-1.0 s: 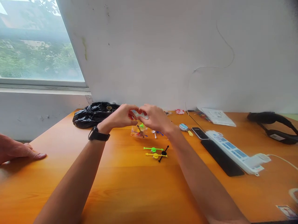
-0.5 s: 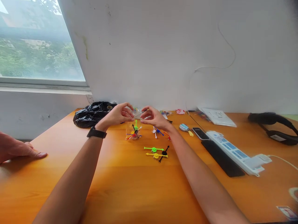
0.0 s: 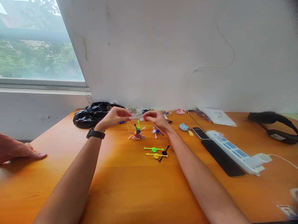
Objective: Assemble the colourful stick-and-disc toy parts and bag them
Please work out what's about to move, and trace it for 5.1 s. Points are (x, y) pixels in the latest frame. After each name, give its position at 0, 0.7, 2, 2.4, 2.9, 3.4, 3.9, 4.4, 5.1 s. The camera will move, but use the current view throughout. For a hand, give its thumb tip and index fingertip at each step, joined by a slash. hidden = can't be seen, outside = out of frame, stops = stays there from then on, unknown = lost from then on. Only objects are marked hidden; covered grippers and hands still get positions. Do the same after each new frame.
clear plastic bag filled with colourful toy parts: (136, 129) (137, 127) (143, 113) stops
empty clear plastic bag: hidden hidden hidden hidden (122, 106) (134, 109) (139, 114) (140, 121) (150, 118)
blue and white stick-and-disc toy parts: (157, 131) (157, 131) (156, 132) (141, 139) (148, 139) stops
left hand: (133, 120)/(132, 118) (133, 118)/(133, 117) (134, 120)/(132, 121) (128, 124)/(129, 120) (121, 102)/(116, 100) (126, 104)/(123, 98) (140, 114)/(136, 107) (139, 119)/(148, 115) (140, 108)/(139, 111)
right hand: (144, 117)/(143, 117) (144, 117)/(144, 118) (153, 130)/(157, 129) (141, 143)/(137, 140) (145, 144)/(144, 140) (145, 112)/(146, 108) (142, 113)/(143, 108) (144, 113)/(146, 109) (150, 119)/(138, 111)

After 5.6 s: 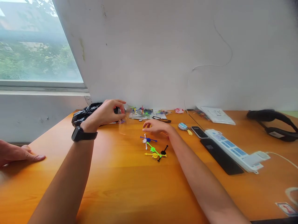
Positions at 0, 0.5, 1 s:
empty clear plastic bag: (124, 123) (126, 133) (131, 132)
blue and white stick-and-disc toy parts: (147, 140) (147, 134) (143, 108)
left hand: (125, 115)/(123, 116) (128, 121)/(129, 122) (133, 119)/(135, 121)
right hand: (142, 130)/(144, 128) (143, 136)/(146, 134) (142, 102)/(147, 105)

